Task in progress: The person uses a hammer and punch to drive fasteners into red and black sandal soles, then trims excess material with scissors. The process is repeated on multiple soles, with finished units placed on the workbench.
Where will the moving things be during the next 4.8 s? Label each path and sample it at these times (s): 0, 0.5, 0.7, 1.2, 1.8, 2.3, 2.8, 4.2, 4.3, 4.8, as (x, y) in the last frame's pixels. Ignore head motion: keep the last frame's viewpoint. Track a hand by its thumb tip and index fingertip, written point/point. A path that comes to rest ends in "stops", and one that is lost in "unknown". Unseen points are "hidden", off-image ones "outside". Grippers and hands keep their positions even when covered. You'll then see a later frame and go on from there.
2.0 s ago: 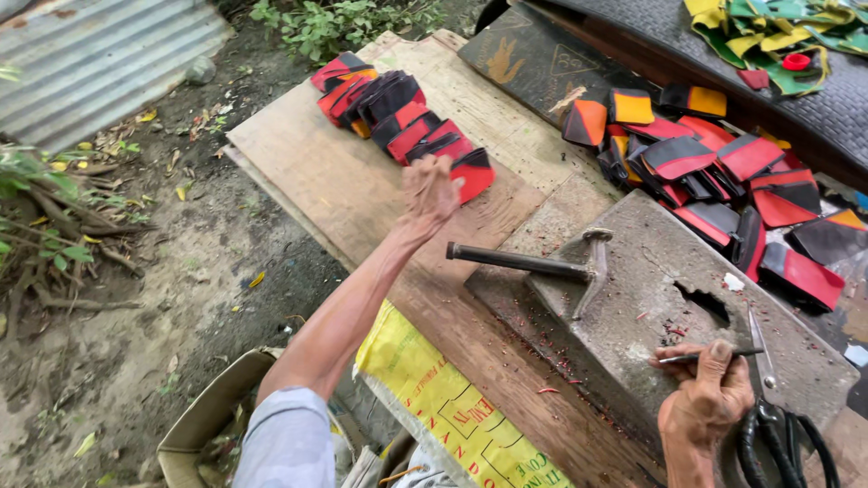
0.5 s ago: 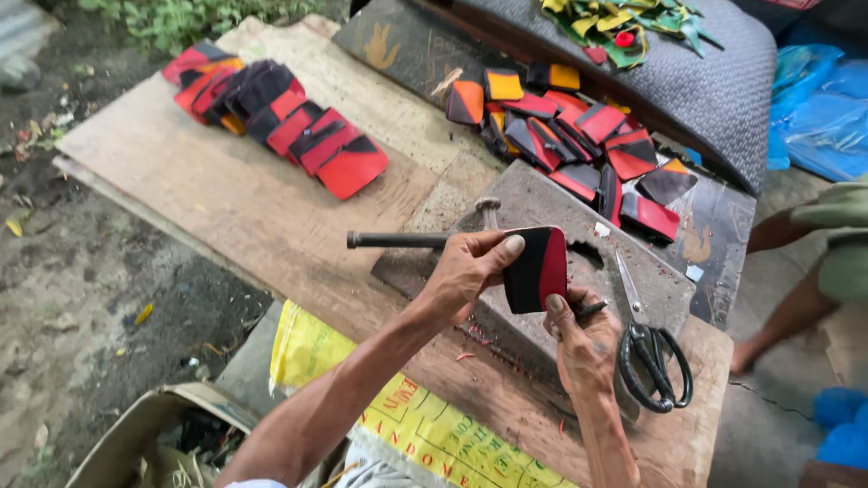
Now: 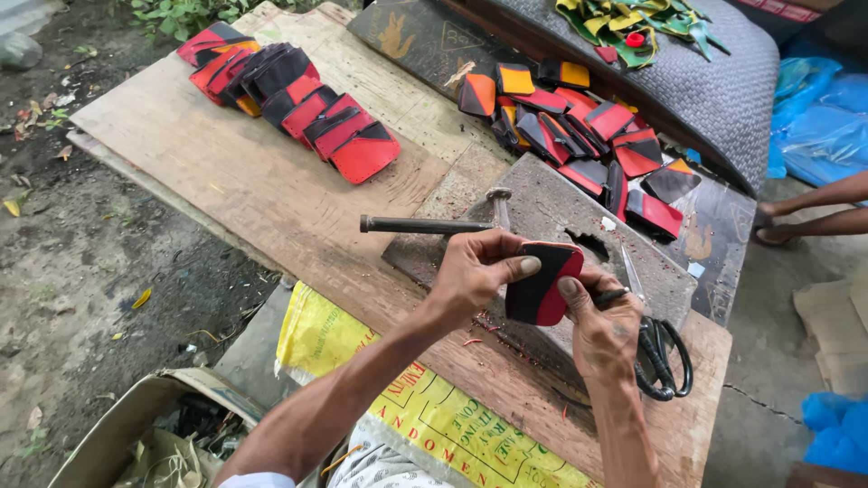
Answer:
red and black leather piece: (542, 283) (539, 274) (532, 257) (529, 262) (524, 266) (523, 271) (529, 285) (531, 275) stops
slim metal punch: (606, 298) (606, 282) (608, 283) (579, 312) (573, 322) (570, 329) (596, 308) (583, 265) (581, 264) (639, 255)
left hand: (532, 265)/(536, 255) (527, 290)/(520, 247) (527, 291)/(532, 257) (531, 285)/(537, 242) (539, 289)/(542, 241) (524, 259)/(505, 226) (536, 296)/(522, 240) (472, 219)/(460, 205) (480, 225)/(471, 204) (513, 294)/(523, 277)
right hand: (563, 283)/(567, 277) (569, 262)/(583, 269) (594, 262)/(573, 271) (548, 298)/(546, 304) (546, 309)/(536, 311) (546, 312)/(544, 325) (566, 295)/(559, 288) (553, 268)/(560, 264) (553, 269)/(559, 264) (640, 233)/(624, 244)

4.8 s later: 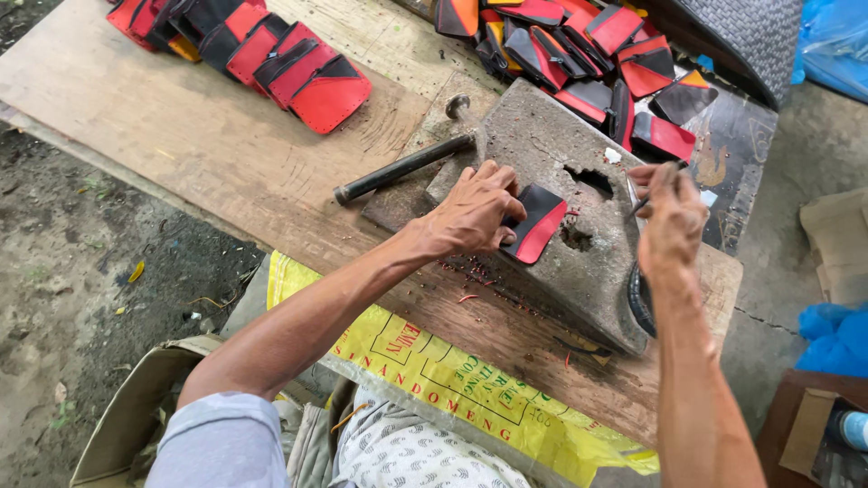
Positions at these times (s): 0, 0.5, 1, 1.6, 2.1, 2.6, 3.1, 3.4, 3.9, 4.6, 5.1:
red and black leather piece: (534, 224) (562, 213) (556, 210) (524, 223) (518, 212) (503, 215) stops
metal claw hammer: (420, 160) (420, 160) (420, 160) (420, 160) (420, 160) (428, 152) (434, 121) (509, 119) (554, 112) (497, 175) (538, 101)
slim metal punch: (655, 191) (667, 157) (672, 161) (575, 229) (540, 224) (536, 218) (528, 218) (522, 222) (530, 218) (535, 224) (538, 228)
left hand: (509, 244)/(520, 224) (514, 249)/(525, 227) (512, 247)/(523, 227) (504, 240)/(522, 225) (502, 236)/(524, 220) (462, 154)/(443, 131) (461, 127)/(437, 130) (515, 149)/(494, 147) (543, 164)/(530, 155) (515, 195)/(487, 193) (569, 143)/(565, 126)
right hand: (658, 165)/(637, 179) (658, 153)/(661, 154) (674, 148)/(676, 150) (549, 236)/(560, 221) (532, 223)/(533, 225) (523, 219)/(524, 226) (519, 219)/(521, 224) (508, 220)/(513, 227) (512, 222)/(516, 230) (522, 221)/(521, 234) (519, 225)/(525, 238)

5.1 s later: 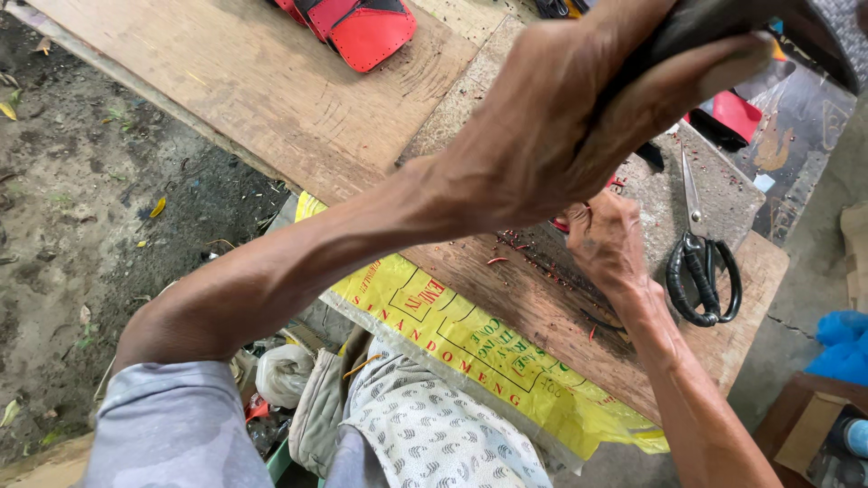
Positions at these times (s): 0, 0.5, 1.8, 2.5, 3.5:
metal claw hammer: (685, 34) (583, 141) (606, 170) (596, 153) (547, 134)
left hand: (688, 99)/(675, 78) (597, 166)/(564, 169) (614, 161)/(596, 164) (605, 176)/(566, 160) (540, 164)/(539, 148)
right hand: (566, 193)/(570, 208) (578, 197)/(574, 208) (576, 201)/(577, 210) (587, 202)/(584, 210) (589, 199)/(579, 199)

